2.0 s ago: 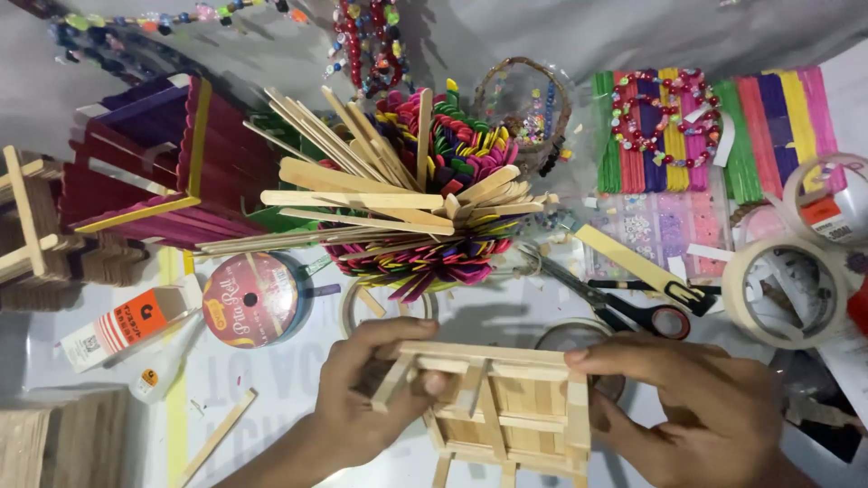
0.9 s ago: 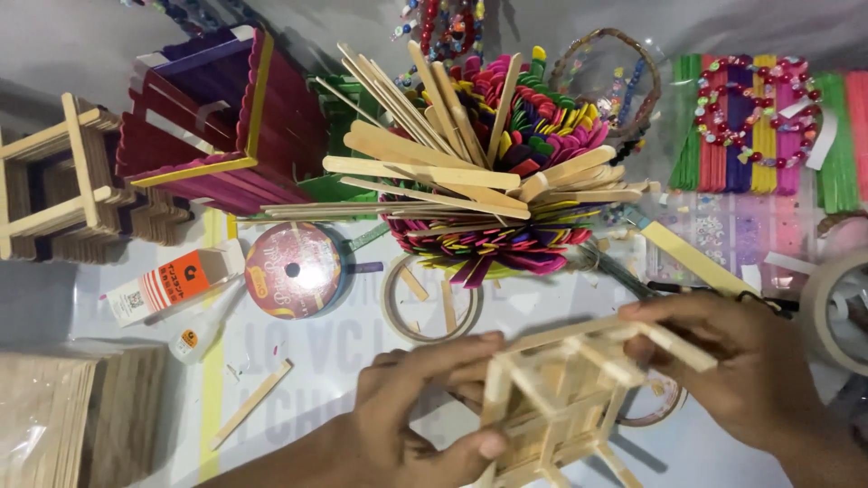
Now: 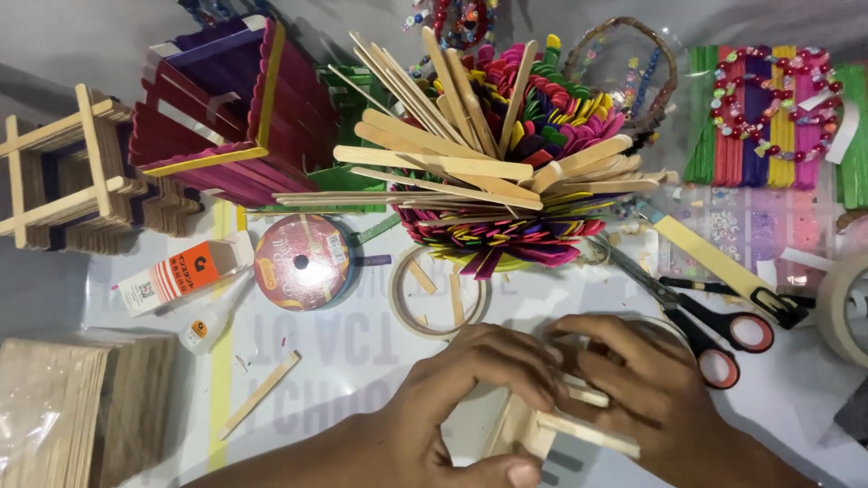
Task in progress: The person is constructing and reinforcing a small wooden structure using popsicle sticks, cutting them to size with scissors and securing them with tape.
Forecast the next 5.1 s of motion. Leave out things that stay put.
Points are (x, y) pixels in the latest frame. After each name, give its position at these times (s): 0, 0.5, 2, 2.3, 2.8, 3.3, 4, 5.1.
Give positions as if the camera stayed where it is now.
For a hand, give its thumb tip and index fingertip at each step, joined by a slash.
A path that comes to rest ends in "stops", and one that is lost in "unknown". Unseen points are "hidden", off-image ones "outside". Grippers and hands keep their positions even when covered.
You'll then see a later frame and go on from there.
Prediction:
small popsicle-stick table structure: (532, 427) (529, 413) (558, 372) (519, 371) (506, 383) (500, 380) (529, 417) (538, 422)
left hand: (538, 468)/(546, 403) (546, 419)/(552, 369) (492, 447)/(500, 391) (439, 404)/(440, 391) (429, 403)/(414, 388) (382, 394)/(381, 382) (496, 484)/(478, 342) (522, 405)/(542, 356)
right hand: (573, 394)/(553, 370) (572, 424)/(572, 372) (641, 363)/(660, 327) (587, 396)/(602, 341) (579, 450)/(587, 368) (574, 472)/(591, 371) outside/(587, 467) outside/(609, 466)

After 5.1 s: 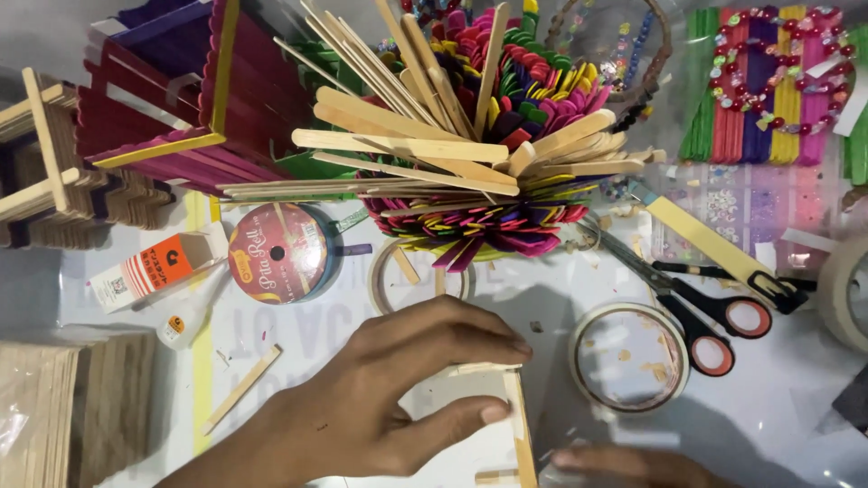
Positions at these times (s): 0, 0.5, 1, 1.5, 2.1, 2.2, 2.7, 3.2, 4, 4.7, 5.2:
small popsicle-stick table structure: (518, 427) (520, 422) (520, 420) (519, 410) (492, 422) (495, 421) (507, 416) (515, 426) (532, 442) (546, 450) (548, 446)
left hand: (502, 409)/(523, 357) (492, 362)/(523, 343) (500, 369)/(522, 338) (501, 412)/(514, 403) (396, 450)/(424, 403) (414, 443)/(432, 386) (509, 374)/(493, 313) (531, 369)/(535, 336) (536, 388)/(539, 367) (549, 424)/(573, 358) (551, 410)/(566, 362)
right hand: outside/(602, 453) outside/(721, 459) outside/(688, 467) outside/(584, 400) (582, 407)/(563, 367) (600, 401)/(587, 367) (558, 386)/(549, 350) (575, 387)/(567, 375) (567, 413)/(575, 409) (565, 418)/(570, 412) (594, 415)/(566, 386)

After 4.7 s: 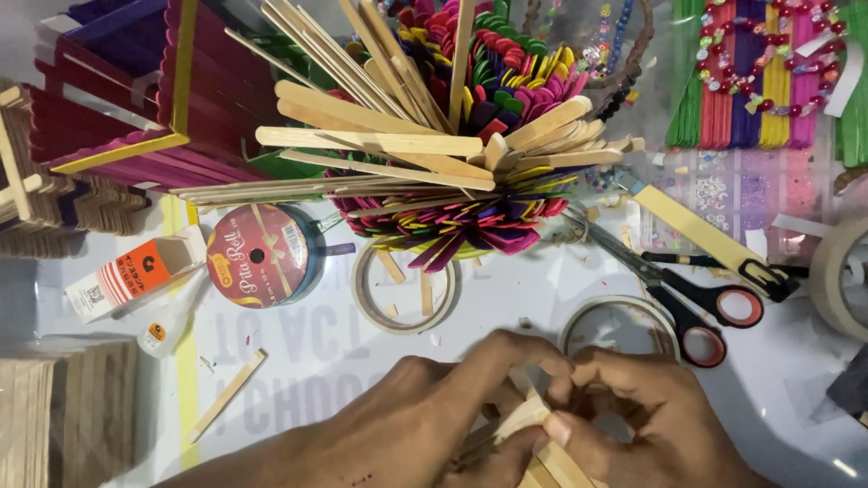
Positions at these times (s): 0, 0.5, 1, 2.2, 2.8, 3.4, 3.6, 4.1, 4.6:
small popsicle-stick table structure: (536, 454) (536, 451) (506, 434) (547, 382) (559, 409) (504, 449) (494, 450) (472, 434) (507, 413)
left hand: (534, 432)/(558, 362) (536, 418)/(551, 367) (492, 373)/(495, 365) (475, 390)/(477, 359) (499, 439)/(507, 410) (492, 418)/(480, 363) (513, 412)/(503, 376) (507, 367)/(510, 355) (412, 363)/(427, 332)
right hand: (556, 418)/(562, 412) (584, 416)/(557, 386) (573, 418)/(559, 374) (649, 384)/(656, 376) (627, 416)/(626, 406) outside/(578, 451) (553, 451)/(544, 400) (552, 395)/(537, 353) (605, 374)/(603, 346)

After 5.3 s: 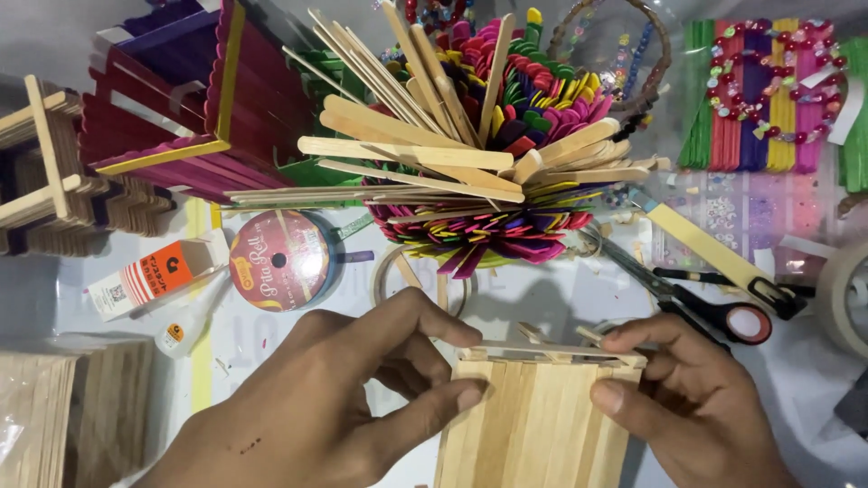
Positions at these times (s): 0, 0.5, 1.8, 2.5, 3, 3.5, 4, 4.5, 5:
small popsicle-stick table structure: (536, 423) (529, 427) (493, 393) (504, 385) (512, 387) (551, 418) (540, 388) stops
left hand: (473, 394)/(468, 352) (475, 388)/(464, 372) (438, 343)/(430, 270) outside/(522, 303) outside/(538, 301) outside/(544, 307) (509, 479)/(538, 278) (518, 461)/(533, 269) (522, 463)/(532, 273)
right hand: (600, 386)/(606, 352) (608, 381)/(597, 352) (595, 341)/(597, 320) outside/(553, 329) outside/(586, 324) (670, 382)/(654, 329) (627, 364)/(629, 281) (679, 298)/(733, 224) (714, 261)/(714, 226)

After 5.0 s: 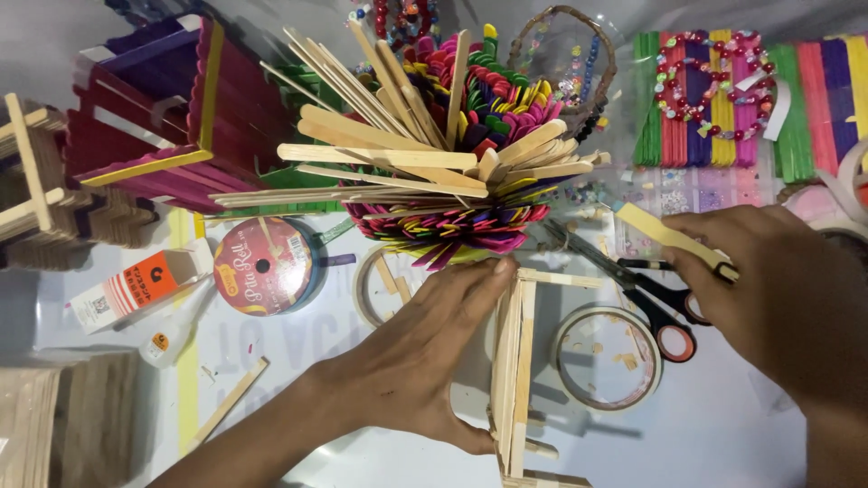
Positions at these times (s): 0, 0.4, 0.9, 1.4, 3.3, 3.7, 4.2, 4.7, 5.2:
small popsicle-stick table structure: (515, 377) (522, 404) (497, 389) (500, 387) (507, 343) (503, 329) (505, 319) (514, 313) (521, 316)
wide plain popsicle stick: hidden hidden (515, 146) (617, 280) (649, 376) (556, 334) (548, 320) (545, 317) (679, 100)
wide plain popsicle stick: (366, 133) (366, 133) (366, 133) (366, 133) (678, 417) (580, 373) (564, 366) (557, 355) (693, 144)
left hand: (504, 451)/(503, 268) outside/(526, 328) (493, 462)/(469, 292) (490, 481)/(492, 293) (469, 420)/(491, 311) (429, 381)/(458, 328) (424, 412)/(455, 384) (432, 407)/(461, 380) (441, 402)/(454, 373)
right hand: (674, 253)/(672, 221) (728, 284)/(729, 229) (489, 173)/(485, 163) (781, 347)/(732, 292) (739, 319)/(718, 287) (651, 287)/(621, 269) (633, 280)/(605, 267) (628, 275)/(607, 260) (820, 84)/(812, 51)

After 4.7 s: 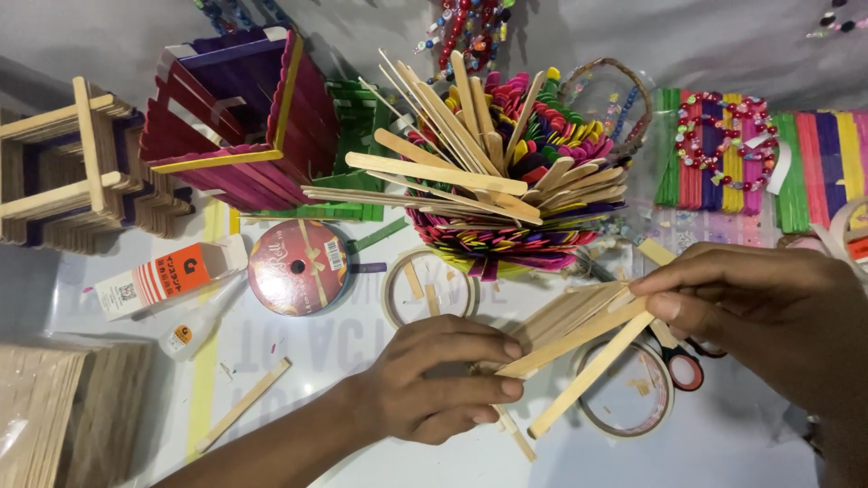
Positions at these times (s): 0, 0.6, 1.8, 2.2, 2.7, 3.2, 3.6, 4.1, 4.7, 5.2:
small popsicle-stick table structure: (563, 328) (570, 332) (526, 397) (526, 392) (560, 374) (534, 359) (507, 368) (525, 368) stops
wide plain popsicle stick: (576, 338) (694, 151) hidden hidden hidden hidden hidden hidden hidden hidden
wide plain popsicle stick: (593, 373) (708, 191) hidden hidden hidden hidden hidden hidden hidden hidden
narrow plain wooden stick: hidden hidden hidden (584, 315) (598, 306) (564, 365) (594, 344) (578, 346) (584, 346) (613, 360)
left hand: (483, 413)/(511, 388) (490, 409)/(506, 381) (434, 299)/(461, 290) (440, 292)/(465, 288) (452, 334)/(468, 294) (472, 451)/(473, 332) (426, 422)/(434, 318) (481, 384)/(469, 307) (528, 358)/(527, 344) (592, 416)/(585, 402)
right hand: (659, 303)/(638, 288) (821, 149)/(814, 121) unknown

